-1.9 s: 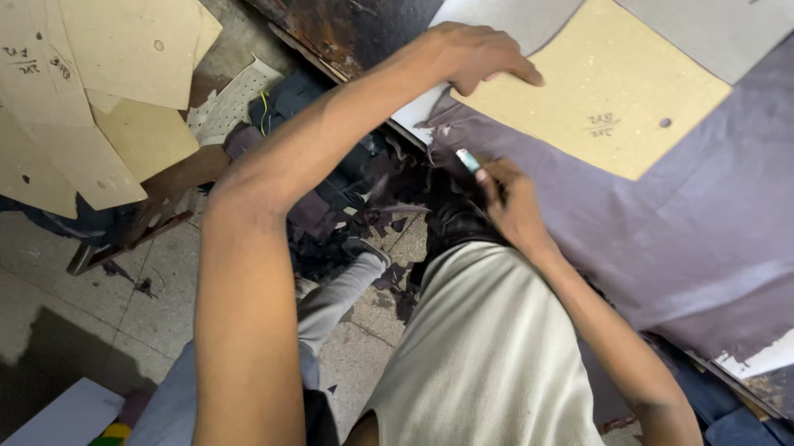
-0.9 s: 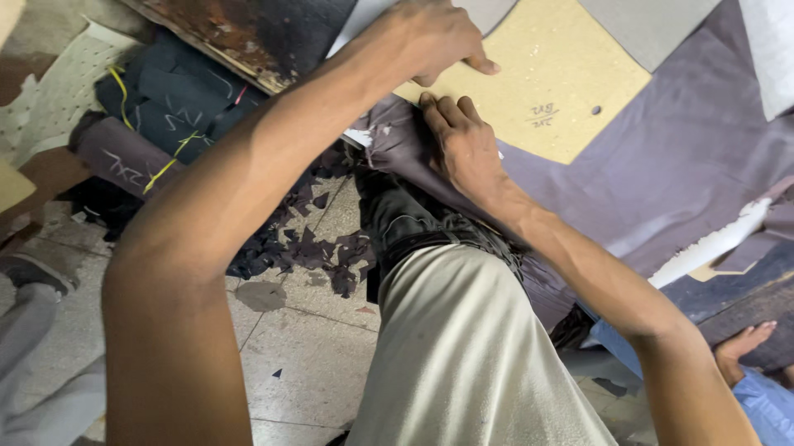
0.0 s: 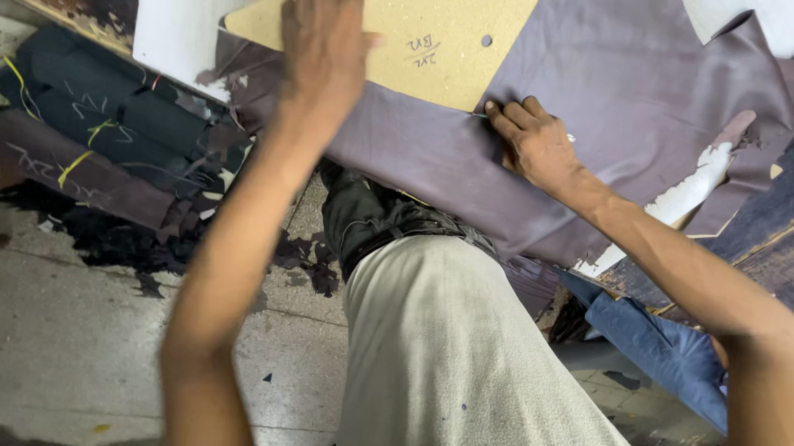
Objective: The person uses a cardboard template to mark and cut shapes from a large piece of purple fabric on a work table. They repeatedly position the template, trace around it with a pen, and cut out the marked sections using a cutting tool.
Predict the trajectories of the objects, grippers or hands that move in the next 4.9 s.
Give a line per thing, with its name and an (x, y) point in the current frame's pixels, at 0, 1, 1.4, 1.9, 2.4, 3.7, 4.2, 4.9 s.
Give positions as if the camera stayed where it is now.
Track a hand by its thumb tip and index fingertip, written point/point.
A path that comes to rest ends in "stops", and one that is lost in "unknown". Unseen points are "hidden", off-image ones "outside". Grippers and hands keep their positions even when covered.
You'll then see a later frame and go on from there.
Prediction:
wide cardboard template: (416, 43) (403, 33) outside outside outside stops
green cutting knife: (484, 116) (495, 88) (501, 75) (523, 51) outside (490, 52) (528, 76) (555, 14)
left hand: (378, 31)/outside (406, 68)/outside outside outside outside (291, 63)/(280, 42) (290, 16)/outside (307, 20)/(291, 0)
right hand: (513, 145)/(489, 105) outside (478, 79)/(490, 64) (494, 45)/(508, 31) outside (471, 62)/(489, 60) (517, 75)/(517, 61) (524, 15)/(546, 11)

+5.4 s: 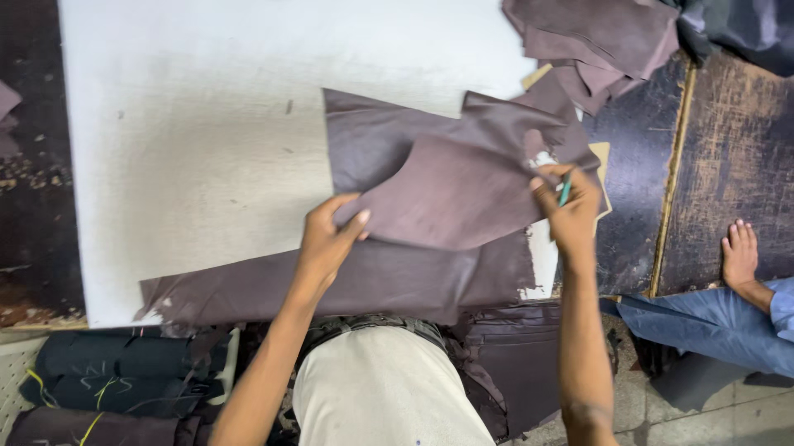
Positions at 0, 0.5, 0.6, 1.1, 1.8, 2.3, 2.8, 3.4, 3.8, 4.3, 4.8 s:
green cutting knife: (566, 191) (663, 171) (621, 198) (456, 322) (434, 188) (455, 188) (479, 194) (492, 257) (501, 270) (508, 264) (475, 273)
large purple leather sheet: (416, 266) (416, 266) (416, 266) (444, 258) (167, 154) (188, 188) (215, 213) (297, 236) (308, 242) (327, 249) (306, 244)
left hand: (368, 213)/(364, 197) (435, 59)/(425, 40) (414, 81)/(404, 53) (492, 172)/(480, 153) (29, 237)/outside (160, 309)/(173, 308) (211, 338)/(203, 326) (198, 289)/(150, 278) (476, 259)/(478, 225) (228, 258)/(193, 232) (289, 255)/(291, 220)
right hand: (533, 180)/(537, 172) (635, 131)/(643, 126) (603, 158)/(611, 156) (431, 321)/(431, 318) (413, 193)/(430, 183) (432, 183)/(447, 196) (465, 190)/(472, 196) (478, 249)/(486, 258) (490, 267)/(501, 267) (483, 267)/(499, 266) (456, 276)/(477, 272)

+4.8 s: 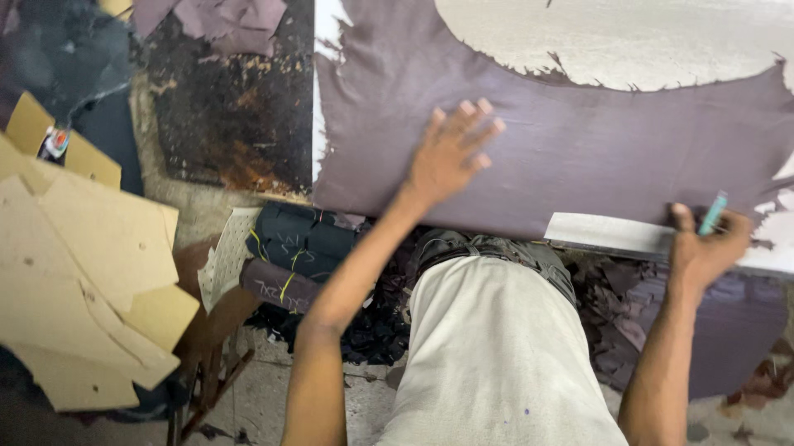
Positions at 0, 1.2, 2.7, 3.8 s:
green cutting knife: (712, 216) (683, 223) outside (723, 193)
large purple leather sheet: (521, 149) (548, 151) stops
left hand: (491, 159)/(501, 120) (276, 3)/outside (395, 170)/(380, 143) (402, 166)/(390, 138)
right hand: (680, 214)/(716, 215) (649, 211)/(667, 211) outside (696, 186)/(706, 187)

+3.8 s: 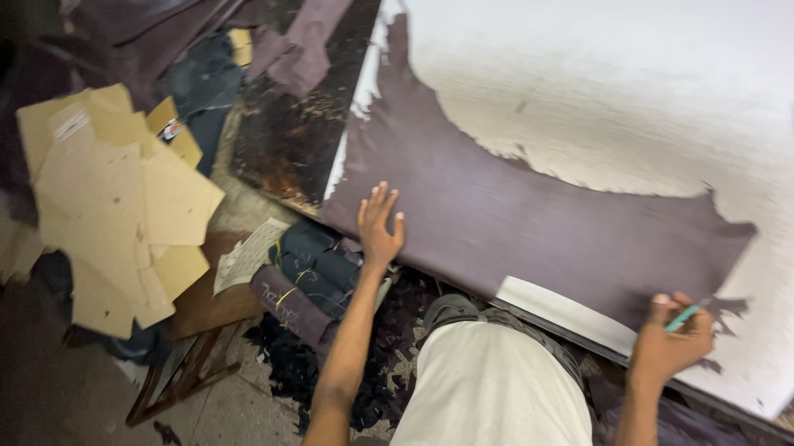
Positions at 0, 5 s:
left hand: (400, 214)/(395, 190) (206, 263)/(179, 251)

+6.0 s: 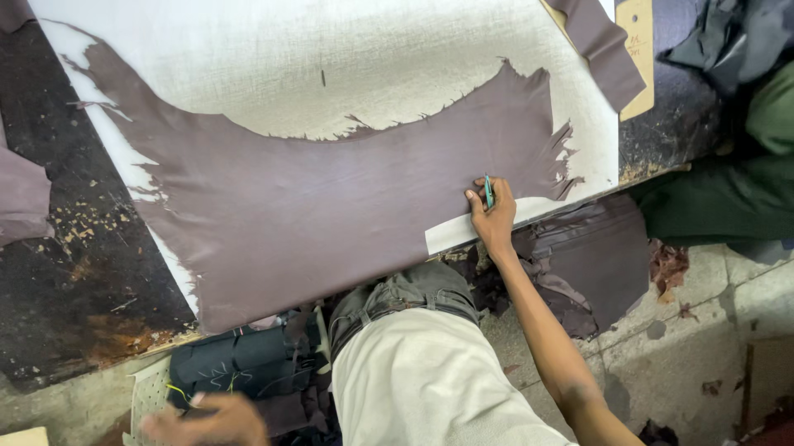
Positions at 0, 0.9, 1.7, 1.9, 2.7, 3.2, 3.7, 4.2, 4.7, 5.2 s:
green cutting knife: (488, 192) (576, 99) (632, 74) (576, 123) hidden hidden hidden hidden hidden hidden
right hand: (469, 193)/(478, 185) (523, 119)/(538, 110) (542, 108)/(549, 99) (504, 142)/(504, 139) (475, 444)/outside outside outside outside outside outside

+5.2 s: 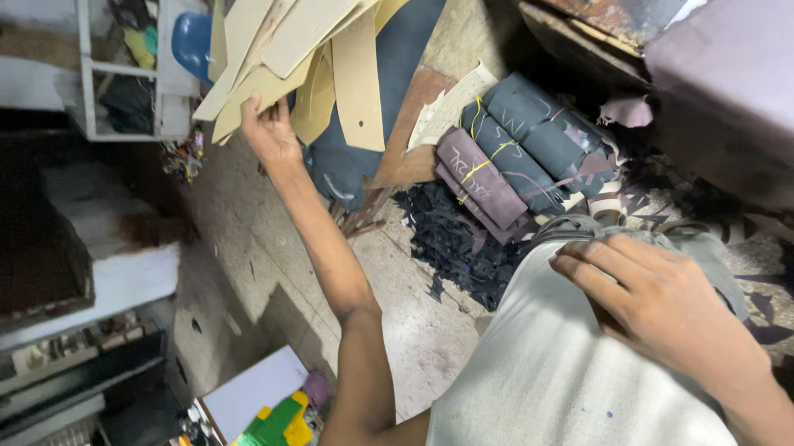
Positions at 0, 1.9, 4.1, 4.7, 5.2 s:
wide cardboard template: (310, 27) hidden (377, 69) stops
stack of cardboard templates: (267, 56) hidden (369, 85) stops
long narrow cardboard template: (357, 81) hidden (682, 172) (745, 143) outside
left hand: (256, 101)/(256, 87) (407, 141)/(406, 139) (503, 113)/(510, 90) (559, 73)/(581, 53) (516, 389)/(542, 367)
right hand: (591, 308)/(557, 260) (787, 342)/(780, 305) unknown

